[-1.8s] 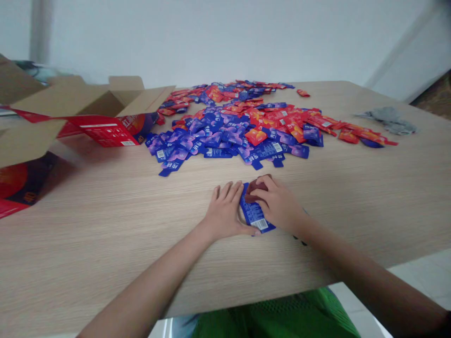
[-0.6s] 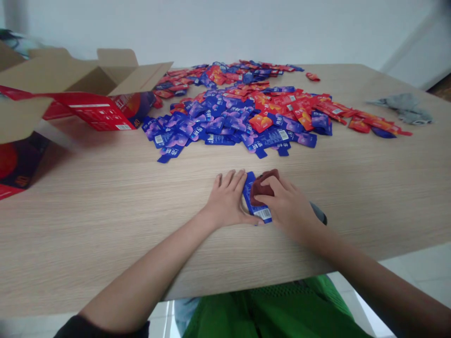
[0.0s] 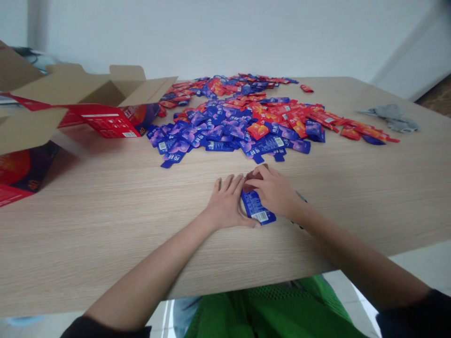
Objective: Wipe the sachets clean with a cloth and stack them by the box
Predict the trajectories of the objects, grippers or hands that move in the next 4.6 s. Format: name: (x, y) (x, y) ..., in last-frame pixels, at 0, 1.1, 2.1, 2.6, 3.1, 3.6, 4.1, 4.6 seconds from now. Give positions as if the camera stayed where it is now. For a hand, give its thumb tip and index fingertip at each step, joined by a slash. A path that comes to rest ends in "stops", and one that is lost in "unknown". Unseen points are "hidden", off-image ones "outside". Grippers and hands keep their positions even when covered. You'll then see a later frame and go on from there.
dark red-brown cloth: (258, 178) (261, 182) (268, 186) (275, 201) (265, 191) (266, 192) (275, 199) (265, 179)
right hand: (258, 188)/(247, 186) (259, 193)/(249, 192) (270, 195)/(258, 195) (281, 207)/(268, 214) (266, 203)/(255, 202) (270, 199)/(257, 204) (279, 214)/(264, 209) (268, 186)/(256, 187)

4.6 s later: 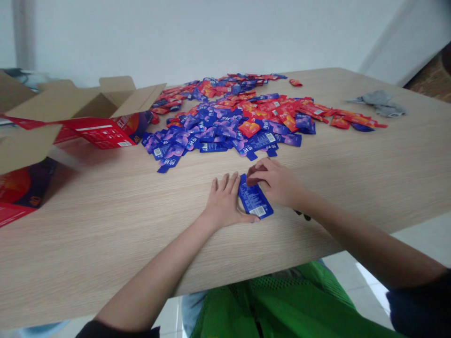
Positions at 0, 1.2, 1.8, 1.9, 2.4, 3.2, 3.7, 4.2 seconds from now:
dark red-brown cloth: (258, 175) (258, 186) (250, 175) (253, 177) (258, 189) (269, 192) (257, 190) (251, 175)
right hand: (261, 181)/(250, 183) (258, 202)/(249, 200) (252, 179)/(244, 180) (254, 186)/(245, 187) (262, 193)/(251, 198) (276, 195)/(263, 203) (261, 207)/(250, 205) (253, 179)/(244, 181)

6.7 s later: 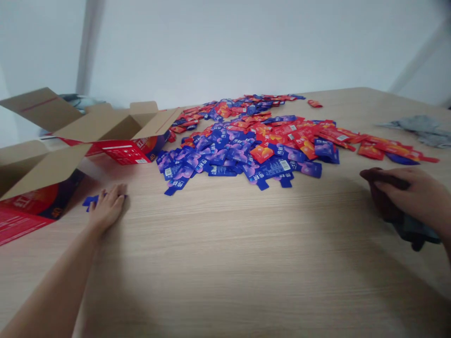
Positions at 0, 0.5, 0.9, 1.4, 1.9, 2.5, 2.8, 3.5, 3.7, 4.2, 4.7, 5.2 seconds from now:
dark red-brown cloth: (389, 194) (369, 196) (363, 196) (362, 196) (361, 199) (276, 205) (273, 208) (313, 230) (268, 214) (274, 213) (265, 221) (276, 219)
blue-purple sachet: hidden hidden hidden (236, 198) (270, 237) (268, 240) (270, 244) (270, 231) (265, 235) stops
left hand: (123, 192)/(122, 185) (219, 162)/(224, 153) (236, 154)/(236, 150) (235, 219)/(235, 218) (278, 269)/(281, 247) (274, 268)/(280, 246) (272, 268)/(280, 246) (257, 256)/(252, 231) (258, 268)/(253, 239) (250, 264)/(254, 240) (250, 266)/(251, 240) (247, 263)/(252, 239)
right hand: (377, 182)/(373, 176) (356, 185)/(350, 179) (349, 190)/(342, 183) (350, 190)/(344, 183) (346, 189)/(342, 180) (278, 214)/(267, 213) (275, 216)/(265, 213) (298, 213)/(289, 205) (266, 222)/(259, 211) (271, 226)/(269, 216) (268, 230)/(261, 212) (274, 230)/(266, 217)

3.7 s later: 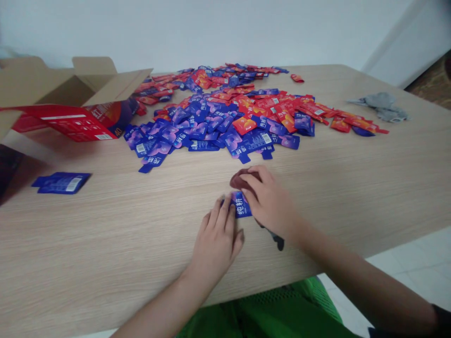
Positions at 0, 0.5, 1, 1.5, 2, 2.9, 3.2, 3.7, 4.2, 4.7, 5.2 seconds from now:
dark red-brown cloth: (248, 182) (254, 182) (246, 189) (256, 187) (239, 186) (244, 183) (236, 188) (265, 187) (237, 172) (233, 171) (237, 173)
blue-purple sachet: (246, 203) (246, 204) (244, 205) (246, 204) (239, 206) (242, 204) (237, 207) (248, 201) (232, 189) stops
left hand: (239, 230)/(234, 207) (231, 229)/(235, 208) (232, 230)/(233, 208) (229, 228)/(233, 208) (230, 230)/(233, 209) (229, 230)/(234, 209) (230, 229)/(233, 209) (231, 230)/(233, 206) (232, 224)/(225, 196) stops
right hand: (247, 189)/(240, 181) (251, 194)/(249, 186) (248, 196)/(242, 182) (254, 197)/(246, 187) (240, 194)/(236, 183) (244, 191)/(241, 182) (234, 197)/(232, 189) (260, 186)/(257, 178) (234, 182)/(232, 174) (231, 176)/(228, 169) (236, 180)/(235, 173)

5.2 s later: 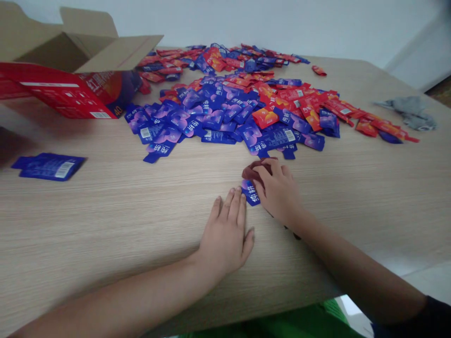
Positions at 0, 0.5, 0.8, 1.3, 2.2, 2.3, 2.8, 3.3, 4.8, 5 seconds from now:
dark red-brown cloth: (259, 172) (272, 182) (252, 179) (288, 179) (295, 182) (289, 180) (277, 179) (294, 175) (276, 176) (287, 178)
blue-purple sachet: (252, 192) (262, 197) (252, 201) (268, 194) stops
right hand: (257, 180)/(255, 171) (266, 177)/(259, 169) (249, 189)/(244, 179) (284, 180)/(279, 171) (288, 179)/(284, 169) (280, 179)/(276, 169) (273, 186)/(271, 174) (286, 174)/(281, 164) (272, 185)/(271, 172) (285, 184)/(282, 172)

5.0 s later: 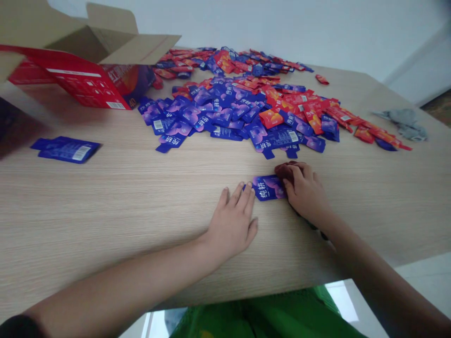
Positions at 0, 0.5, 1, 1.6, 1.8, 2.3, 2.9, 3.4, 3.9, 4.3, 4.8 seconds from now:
dark red-brown cloth: (290, 174) (253, 173) (297, 175) (263, 173) (285, 173) (264, 172) (291, 175) (253, 171) (290, 171) (254, 172) (292, 171)
blue-purple sachet: (271, 188) (288, 185) (273, 187) (259, 192) (271, 188) (260, 193) (273, 188) (290, 185) (272, 186) (290, 185) (272, 187)
right hand: (287, 179)/(285, 168) (252, 183)/(247, 173) (294, 177)/(293, 167) (261, 182)/(259, 170) (281, 180)/(282, 169) (266, 177)/(262, 166) (287, 182)/(287, 170) (254, 179)/(251, 170) (288, 174)/(286, 165) (255, 180)/(251, 171) (290, 174)/(288, 166)

